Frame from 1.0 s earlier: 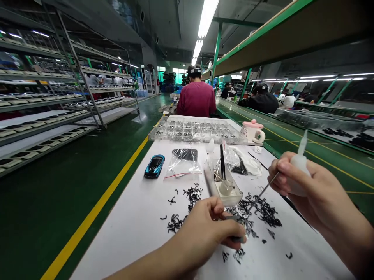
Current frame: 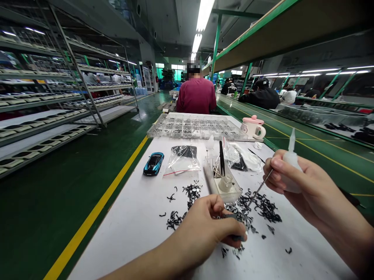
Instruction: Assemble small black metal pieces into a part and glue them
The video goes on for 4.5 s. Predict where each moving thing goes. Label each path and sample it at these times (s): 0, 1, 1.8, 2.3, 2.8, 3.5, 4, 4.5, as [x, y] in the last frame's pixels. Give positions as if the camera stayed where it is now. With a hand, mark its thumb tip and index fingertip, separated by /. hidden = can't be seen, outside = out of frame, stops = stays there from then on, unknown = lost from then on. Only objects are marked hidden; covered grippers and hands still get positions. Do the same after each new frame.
small black metal assembly: [238, 236] [223, 205] [225, 207] [222, 202] [228, 200] [213, 185] [206, 177] [209, 177]
white plastic glue bottle: [291, 169] [258, 195] [259, 178] [265, 179] [264, 169] [245, 170] hidden hidden
thin metal pick tool: [260, 187] [235, 197] [233, 174] [234, 172] [234, 172] [231, 172] [231, 175] [231, 175]
left hand: [249, 230]/[220, 214] [237, 213]/[210, 206] [234, 215]/[211, 210] [232, 208]/[213, 204] [239, 205]/[225, 200] [218, 184]/[210, 171] [207, 179]/[206, 167] [210, 180]/[205, 168]
right hand: [269, 161]/[277, 172] [234, 195]/[240, 204] [243, 177]/[249, 191] [245, 184]/[248, 188] [249, 165]/[246, 164] [237, 168]/[237, 167] [205, 227]/[191, 230] [194, 231]/[189, 240]

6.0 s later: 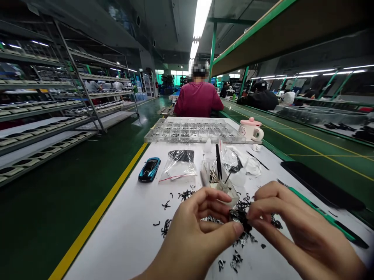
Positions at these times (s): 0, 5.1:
small black metal assembly: [241, 219] [247, 241]
left hand: [245, 227]/[229, 206] [239, 255]/[236, 255]

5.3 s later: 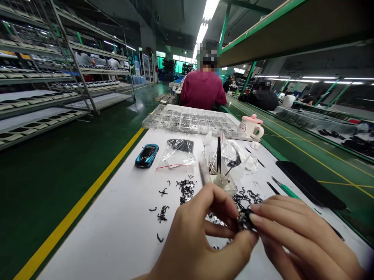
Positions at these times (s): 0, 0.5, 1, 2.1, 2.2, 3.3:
small black metal assembly: [245, 219] [243, 205] [253, 216] [254, 224] [254, 224] hidden
left hand: [257, 227]/[241, 210] [234, 207]/[232, 195] [240, 221]/[245, 205] [261, 247]/[271, 249] [259, 241]/[269, 244] [245, 236]/[249, 244]
right hand: [266, 227]/[251, 226] [243, 214]/[237, 197] [253, 223]/[248, 212] [272, 232]/[260, 237] [273, 230]/[258, 237] unknown

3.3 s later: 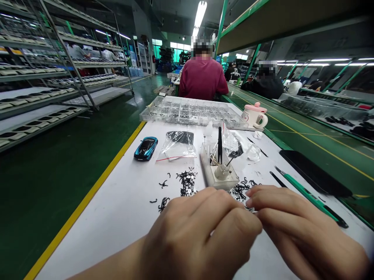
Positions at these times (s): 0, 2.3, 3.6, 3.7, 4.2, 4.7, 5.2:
small black metal assembly: hidden [258, 240] [258, 240] [255, 236] [249, 235] [245, 224] [243, 222]
white plastic glue bottle: [239, 165] [346, 245] [359, 227] [360, 225] [248, 156] [301, 164] [295, 165]
thin metal pick tool: [228, 163] [228, 163] [228, 163] [228, 163] [229, 162] [261, 183] [257, 185]
left hand: [246, 229]/[250, 237] [258, 237]/[224, 219] [262, 239]/[222, 216] [258, 234]/[219, 212] [252, 229]/[215, 208] [248, 218]/[215, 203] [246, 218]/[215, 203]

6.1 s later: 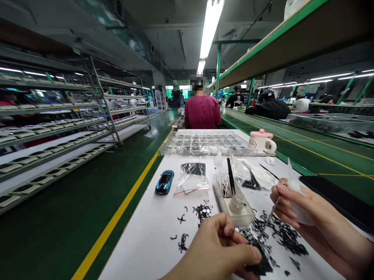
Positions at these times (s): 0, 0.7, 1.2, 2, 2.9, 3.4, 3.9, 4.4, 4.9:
small black metal assembly: [259, 260] [262, 265] [262, 253] [252, 237] [263, 251] [268, 253] [276, 272] [259, 237] [239, 216]
white plastic glue bottle: [298, 199] [296, 185] [269, 185] [263, 191] stops
thin metal pick tool: [269, 216] [252, 190] [243, 194] stops
left hand: [263, 259]/[229, 234] [265, 265]/[229, 237] [267, 247]/[227, 242] [243, 238]/[242, 257] unknown
right hand: [274, 187]/[284, 207] [270, 180]/[275, 191] [259, 180]/[258, 180] [265, 253]/[258, 230] [270, 258]/[269, 248] [273, 261]/[272, 250] [279, 275]/[273, 261] [276, 254]/[267, 246] [271, 225]/[269, 225]

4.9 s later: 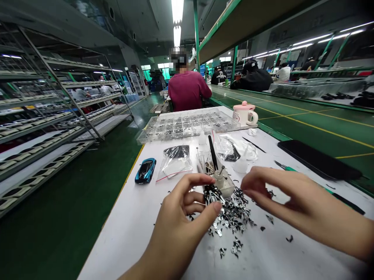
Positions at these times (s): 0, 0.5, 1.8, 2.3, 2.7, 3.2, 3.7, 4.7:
small black metal assembly: [213, 198] [210, 196] [211, 193] [214, 196] [228, 212] [233, 216] stops
white plastic glue bottle: [240, 165] [240, 165] [240, 165] [244, 157] [318, 209] [314, 236] [310, 237] [311, 237]
left hand: [218, 203]/[214, 186] [214, 199]/[213, 184] [221, 200]/[213, 178] [227, 212]/[215, 181] [238, 233]/[232, 196] [237, 237]/[234, 199] [238, 235]/[236, 200] [237, 239]/[238, 202]
right hand: [246, 198]/[244, 199] [258, 217]/[258, 224] [254, 206]/[262, 211] [241, 154]/[245, 148] [293, 203]/[276, 201] [294, 228]/[271, 225] [294, 228]/[272, 224] [300, 235]/[275, 223]

